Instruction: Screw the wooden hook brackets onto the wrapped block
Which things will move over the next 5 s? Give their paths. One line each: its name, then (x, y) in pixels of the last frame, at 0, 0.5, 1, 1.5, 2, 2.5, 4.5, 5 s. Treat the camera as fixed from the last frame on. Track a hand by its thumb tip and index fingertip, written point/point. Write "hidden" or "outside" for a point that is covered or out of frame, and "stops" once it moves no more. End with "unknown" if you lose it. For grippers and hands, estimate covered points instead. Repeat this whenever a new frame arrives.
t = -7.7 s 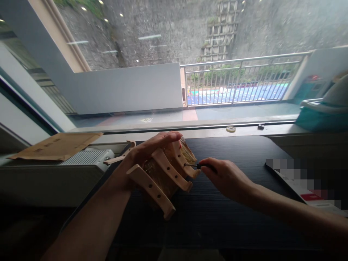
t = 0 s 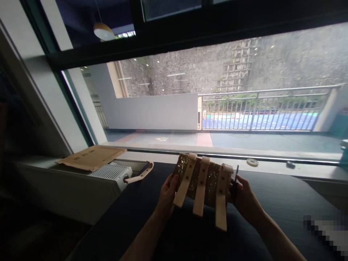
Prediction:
tape-wrapped block with wooden hook brackets: (204, 184) (203, 191) (212, 210) (213, 224) stops
small metal screw: hidden hidden (166, 188) (166, 188) (167, 184) (168, 167) (208, 214) (207, 213)
left hand: (179, 177)/(181, 174) (190, 190)/(181, 172) (181, 207)/(176, 218) (170, 211)/(172, 205) (168, 183)/(169, 184) (172, 172)/(173, 173) (207, 216)/(210, 213) (206, 216)/(209, 214)
right hand: (233, 175)/(225, 186) (221, 184)/(217, 180) (229, 182)/(228, 188) stops

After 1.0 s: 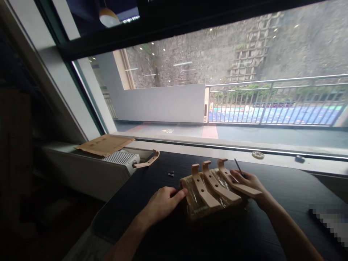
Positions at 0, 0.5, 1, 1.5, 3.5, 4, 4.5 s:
tape-wrapped block with wooden hook brackets: (212, 194) (212, 205) stops
black-handled screwdriver: (241, 173) (244, 173) (241, 173) (242, 174) hidden hidden (207, 187)
small metal screw: (171, 173) (171, 173) (171, 170) (172, 154) (208, 196) stops
left hand: (184, 189)/(179, 199) (173, 192)/(176, 188) (172, 170)/(173, 171) (176, 159)/(177, 160) (207, 198)/(210, 196) (206, 199)/(209, 196) (207, 200)/(209, 199)

